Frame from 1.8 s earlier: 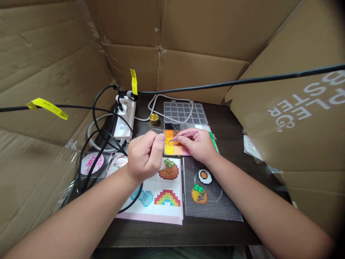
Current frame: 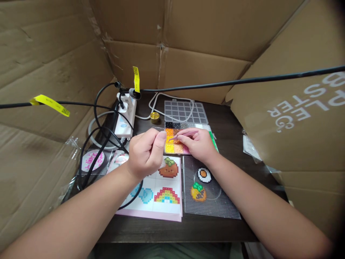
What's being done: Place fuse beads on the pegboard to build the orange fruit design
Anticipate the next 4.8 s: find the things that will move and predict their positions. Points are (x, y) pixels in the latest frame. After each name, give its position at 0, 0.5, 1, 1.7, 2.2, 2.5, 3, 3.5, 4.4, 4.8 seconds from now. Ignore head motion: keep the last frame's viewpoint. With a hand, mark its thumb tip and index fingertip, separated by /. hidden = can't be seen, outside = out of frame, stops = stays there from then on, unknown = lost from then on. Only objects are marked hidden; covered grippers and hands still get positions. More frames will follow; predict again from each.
pink tweezers: (182, 135) (239, 125) (234, 202) (230, 206) (232, 207) (231, 208) (232, 208) (258, 154) (182, 136) (182, 137)
right hand: (176, 136)/(176, 137) (224, 124)/(219, 125) (225, 200)/(220, 196) (220, 202)/(215, 201) (219, 202)/(213, 200) (218, 202)/(213, 200) (220, 202)/(215, 199) (238, 153)/(233, 149) (176, 136)/(174, 137) (176, 136)/(174, 137)

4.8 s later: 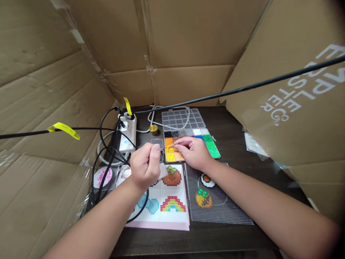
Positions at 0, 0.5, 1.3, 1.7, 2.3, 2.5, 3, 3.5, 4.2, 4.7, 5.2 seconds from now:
pink tweezers: (180, 145) (180, 144) (181, 143) (180, 143) (181, 143) (183, 141) (231, 132) (245, 213) (238, 212) stops
right hand: (174, 145)/(172, 146) (174, 145)/(173, 146) (175, 145)/(174, 146) (175, 144)/(174, 146) (175, 145)/(175, 146) (176, 142)/(176, 143) (215, 127)/(211, 128) (232, 209)/(228, 206) (224, 207)/(220, 205) (224, 207)/(218, 205) (223, 208)/(217, 206)

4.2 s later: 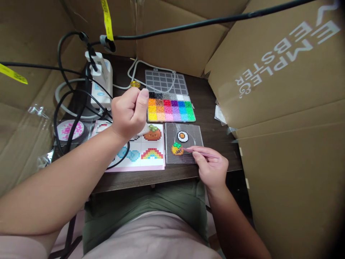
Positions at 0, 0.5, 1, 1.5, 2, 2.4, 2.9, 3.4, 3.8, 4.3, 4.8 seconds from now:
pink tweezers: (202, 153) (201, 153) (201, 153) (201, 153) (201, 154) (214, 152) (204, 138) (200, 135) (197, 97) (168, 101) (167, 103)
right hand: (193, 151)/(191, 150) (193, 152)/(189, 151) (192, 153)/(189, 151) (192, 153)/(189, 151) (192, 152)/(189, 151) (204, 149)/(204, 145) (197, 137)/(194, 135) (196, 135)/(192, 133) (192, 99)/(189, 98) (163, 101)/(161, 101) (162, 103)/(160, 104)

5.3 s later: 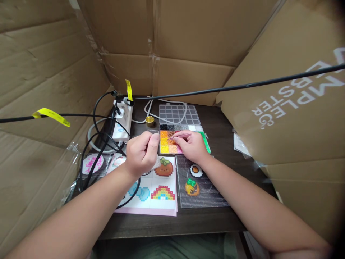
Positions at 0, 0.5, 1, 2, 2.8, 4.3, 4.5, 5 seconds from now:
pink tweezers: (178, 137) (180, 135) (245, 165) (224, 195) (235, 188) (178, 137) stops
right hand: (173, 137)/(172, 139) (174, 136)/(173, 137) (229, 162)/(225, 158) (214, 191)/(210, 188) (224, 184)/(220, 180) (172, 137)/(171, 139) stops

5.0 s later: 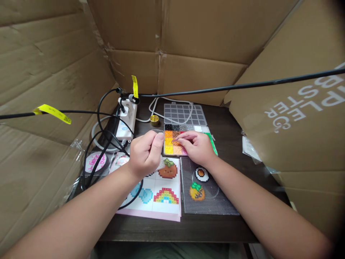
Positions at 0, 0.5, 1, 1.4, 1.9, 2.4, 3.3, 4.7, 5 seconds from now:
pink tweezers: (184, 137) (184, 137) (185, 136) (185, 137) (210, 127) (242, 202) (230, 202) (234, 199) (245, 201)
right hand: (177, 139)/(176, 140) (177, 138)/(176, 140) (178, 137)/(178, 138) (178, 137)/(178, 138) (199, 125)/(196, 127) (233, 200)/(230, 198) (218, 198)/(215, 197) (225, 196)/(222, 191) (234, 198)/(231, 190)

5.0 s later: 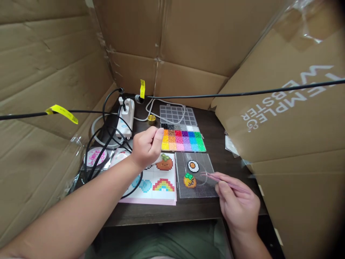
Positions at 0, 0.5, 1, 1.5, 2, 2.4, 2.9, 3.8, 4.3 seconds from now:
pink tweezers: (226, 183) (190, 128) (180, 134) (180, 134) (181, 133) (202, 127) (223, 181) (216, 184) (216, 185)
right hand: (219, 182)/(217, 176) (184, 129)/(183, 130) (176, 134)/(174, 135) (175, 135)/(173, 136) (176, 134)/(175, 135) (196, 125)/(193, 127) (215, 179)/(212, 178) (206, 182)/(202, 181) (205, 182)/(202, 181)

